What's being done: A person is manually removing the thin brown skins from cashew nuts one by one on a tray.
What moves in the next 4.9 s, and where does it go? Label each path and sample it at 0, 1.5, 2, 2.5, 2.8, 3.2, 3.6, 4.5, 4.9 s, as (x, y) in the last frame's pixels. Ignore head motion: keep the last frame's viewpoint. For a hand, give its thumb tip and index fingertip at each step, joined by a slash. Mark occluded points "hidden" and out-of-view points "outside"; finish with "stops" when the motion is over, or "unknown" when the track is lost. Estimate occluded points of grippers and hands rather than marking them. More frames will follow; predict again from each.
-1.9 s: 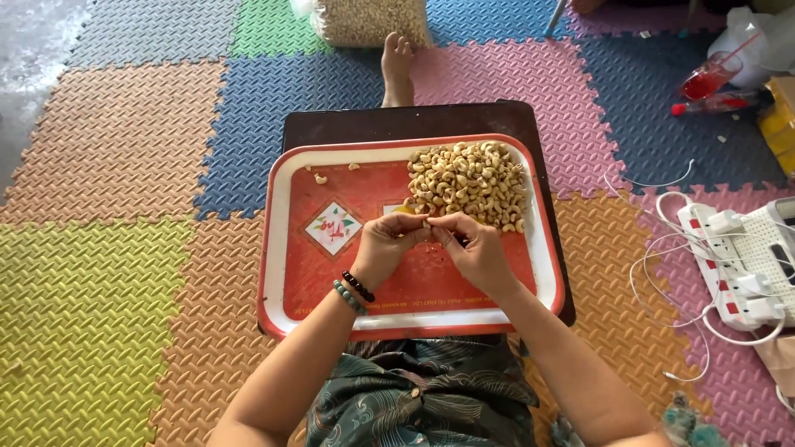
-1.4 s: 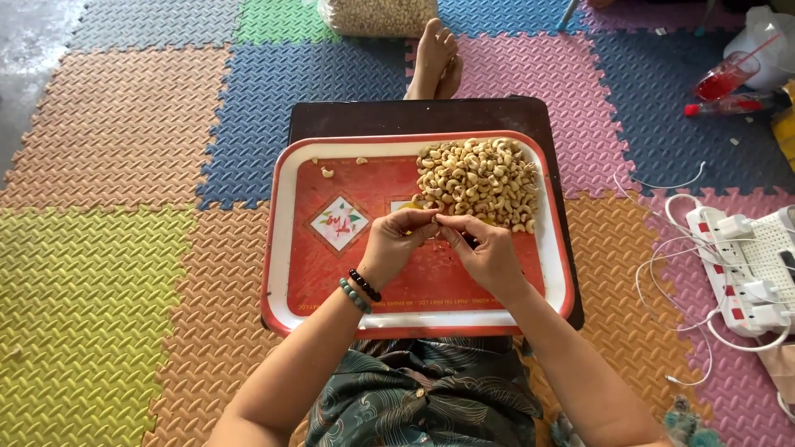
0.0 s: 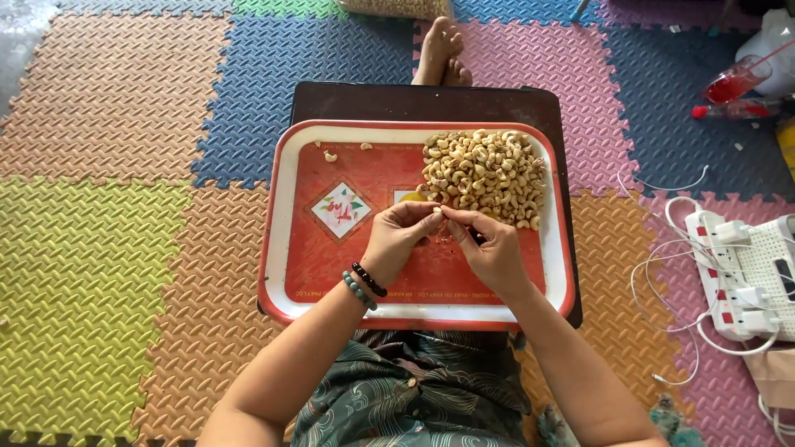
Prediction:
cashew nut with brown skin: (437, 211) (442, 209) (444, 211) (442, 207) (442, 212) (440, 212) (441, 213) (430, 191) (439, 204)
left hand: (442, 215)/(435, 206) (438, 217)/(438, 200) (442, 219)/(441, 202) (439, 216)/(437, 199) (440, 218)/(439, 201) (440, 219)/(439, 204) (441, 218)/(440, 206) (419, 192)/(426, 177) (428, 209)/(433, 192)
right hand: (446, 220)/(440, 210) (449, 220)/(443, 206) (449, 217)/(443, 209) (450, 220)/(445, 204) (444, 224)/(442, 208) (444, 223)/(439, 214) (449, 221)/(442, 217) (452, 207)/(447, 185) (454, 216)/(447, 199)

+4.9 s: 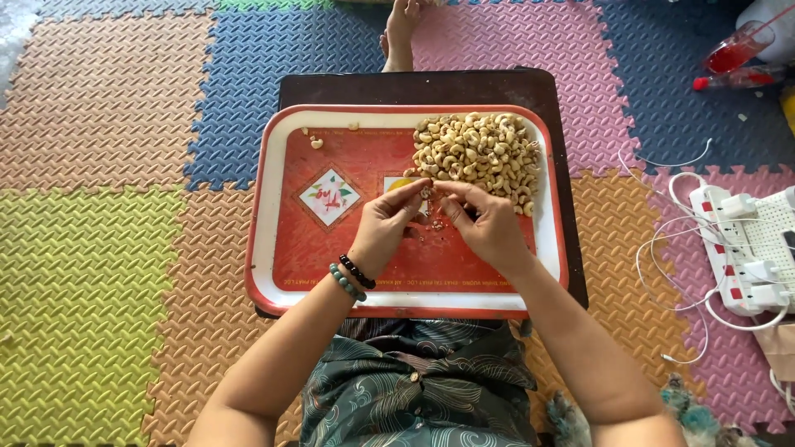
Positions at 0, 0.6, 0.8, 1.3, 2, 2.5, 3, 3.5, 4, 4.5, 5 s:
small dark peeling knife: (470, 211) (465, 217) (465, 219) (475, 224) (458, 221) (459, 222) (470, 228) (459, 224) (471, 226) stops
left hand: (416, 196)/(421, 179) (419, 201)/(422, 181) (419, 203)/(422, 186) (419, 205)/(423, 190) (420, 202)/(419, 186) (423, 204)/(421, 190) (424, 202)/(421, 194) stops
right hand: (442, 201)/(434, 184) (434, 206)/(428, 187) (432, 206)/(424, 187) (436, 207)/(425, 201) (429, 208)/(425, 190) (427, 207)/(422, 197) (433, 206)/(423, 200) (433, 209)/(425, 192) (436, 208)/(423, 197) (435, 208)/(425, 199) (434, 209)/(426, 204)

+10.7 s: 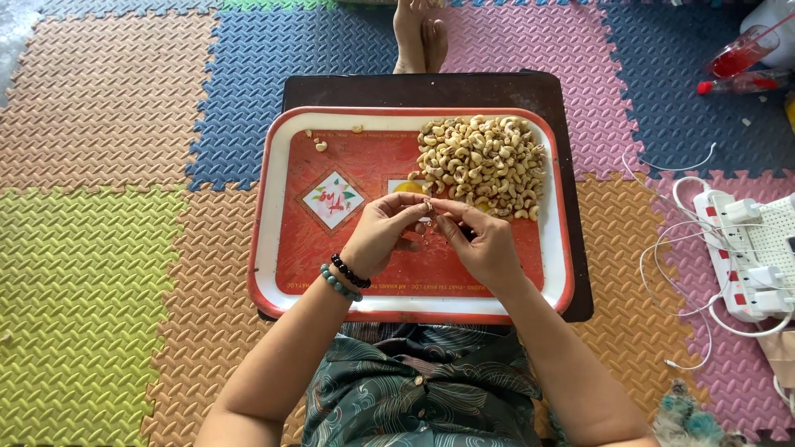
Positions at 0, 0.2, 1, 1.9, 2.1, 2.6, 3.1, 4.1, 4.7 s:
left hand: (425, 203)/(428, 200) (426, 205)/(429, 202) (425, 205)/(428, 200) (427, 204)/(425, 205) (428, 207)/(424, 207) (424, 204)/(422, 202) (434, 220)/(433, 215) (427, 212)/(425, 211) (427, 215)/(424, 211)

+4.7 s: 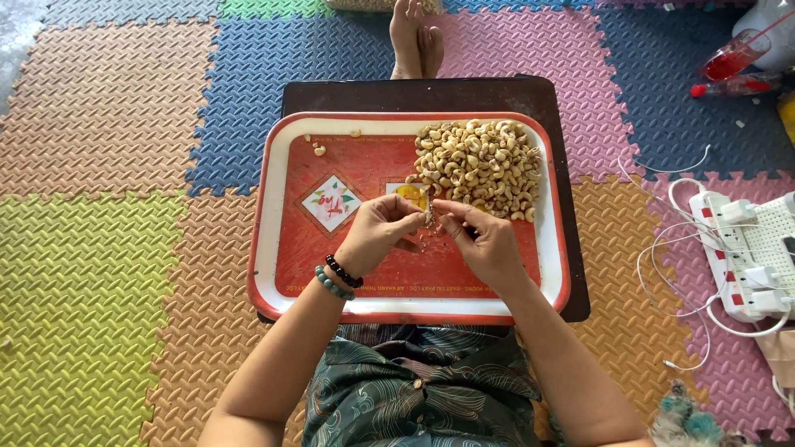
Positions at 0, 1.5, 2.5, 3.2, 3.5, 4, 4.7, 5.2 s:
small dark peeling knife: (471, 231) (475, 223) (477, 211) (492, 239) (492, 238) (493, 212) (472, 227) (469, 229)
cashew nut with brown skin: (427, 215) (412, 201) hidden hidden hidden hidden hidden hidden
cashew nut with brown skin: hidden hidden hidden hidden hidden (405, 178) (434, 201) (434, 207)
left hand: (424, 217)/(421, 214) (409, 202)/(411, 194) (407, 212)/(409, 200) (401, 204)/(406, 189) (402, 201)/(405, 185) (405, 181)/(405, 177) (431, 209)/(431, 191) (432, 214)/(431, 196)
right hand: (442, 218)/(436, 205) (452, 206)/(445, 193) (464, 204)/(459, 178) (474, 200)/(457, 192) (472, 196)/(461, 196) (502, 179)/(496, 174) (440, 213)/(436, 195) (434, 217)/(434, 197)

